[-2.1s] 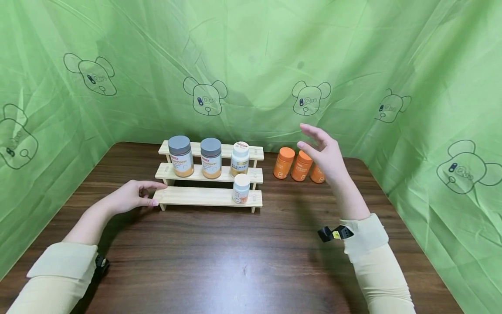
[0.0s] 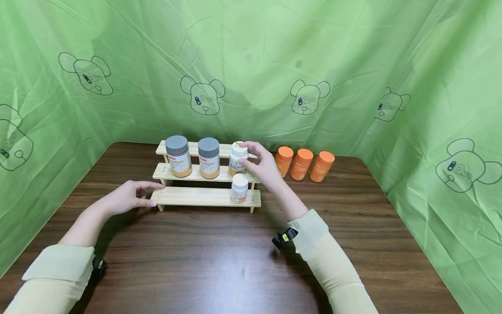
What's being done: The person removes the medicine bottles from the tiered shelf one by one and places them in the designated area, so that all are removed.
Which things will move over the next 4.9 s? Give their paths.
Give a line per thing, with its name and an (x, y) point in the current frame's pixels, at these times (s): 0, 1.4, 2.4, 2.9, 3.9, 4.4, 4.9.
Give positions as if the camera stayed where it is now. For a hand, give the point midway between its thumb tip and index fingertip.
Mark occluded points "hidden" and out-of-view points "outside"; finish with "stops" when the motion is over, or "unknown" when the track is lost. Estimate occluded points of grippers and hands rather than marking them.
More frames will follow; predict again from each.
white bottle with yellow label: (238, 158) (249, 157) (274, 161) (283, 169) (283, 182) stops
right hand: (238, 152) (251, 149) (279, 154) (288, 162) (287, 175) (287, 177) (289, 172)

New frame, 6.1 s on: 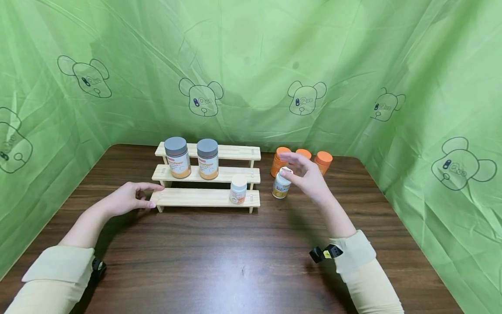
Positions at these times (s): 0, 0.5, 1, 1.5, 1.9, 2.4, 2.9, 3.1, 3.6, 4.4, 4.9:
gray-capped supplement jar: (208, 160) (208, 160) (208, 160) (208, 160) (208, 160) (208, 160) (208, 160) (208, 160) (208, 158) (223, 149) (238, 148)
right hand: (281, 164) (266, 170) (248, 180) (234, 172) (223, 160) (209, 149) (203, 147) (203, 147) (204, 145) (220, 136) (236, 134)

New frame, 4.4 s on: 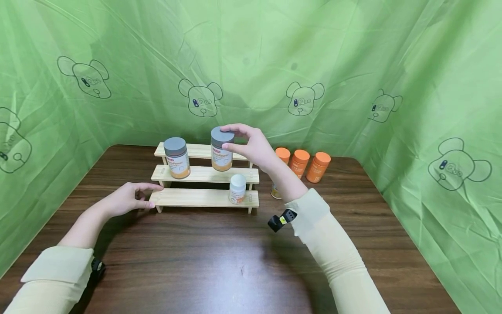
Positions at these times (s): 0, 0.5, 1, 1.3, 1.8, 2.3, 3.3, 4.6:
gray-capped supplement jar: (222, 149) (236, 148) (261, 145) (275, 148) (298, 155) (309, 166) (301, 182) (301, 181)
right hand: (219, 136) (236, 134) (263, 131) (279, 136) (304, 145) (315, 157) (307, 174) (309, 169)

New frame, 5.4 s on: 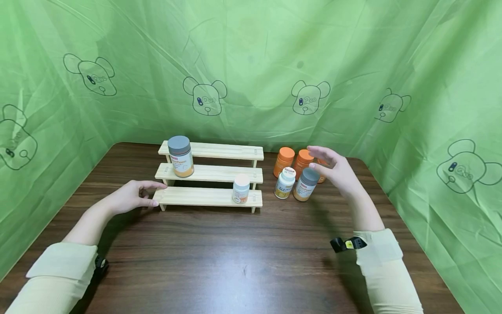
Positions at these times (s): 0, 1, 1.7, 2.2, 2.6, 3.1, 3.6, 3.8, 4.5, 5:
right hand: (310, 155) (274, 134) (231, 128) (206, 130) (193, 133) (182, 141) (179, 148) stops

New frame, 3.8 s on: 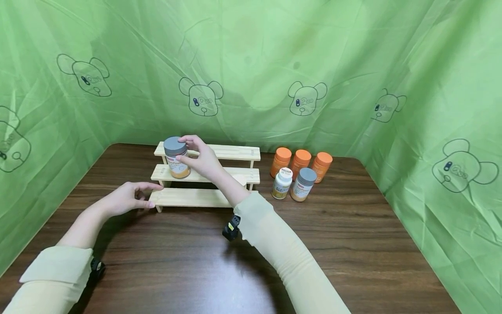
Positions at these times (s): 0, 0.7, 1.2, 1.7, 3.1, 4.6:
gray-capped supplement jar: (177, 157) (177, 158) (180, 157) (182, 152) (234, 141) (324, 150)
right hand: (174, 149) (174, 148) (175, 146) (179, 139) (236, 125) (334, 137)

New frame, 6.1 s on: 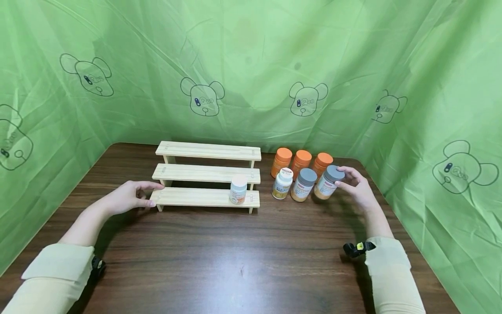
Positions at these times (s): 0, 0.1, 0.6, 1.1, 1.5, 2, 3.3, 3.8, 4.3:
right hand: (337, 176) (336, 177) (332, 180) (334, 174) (337, 166) (328, 159) (266, 171) (247, 180) (239, 186)

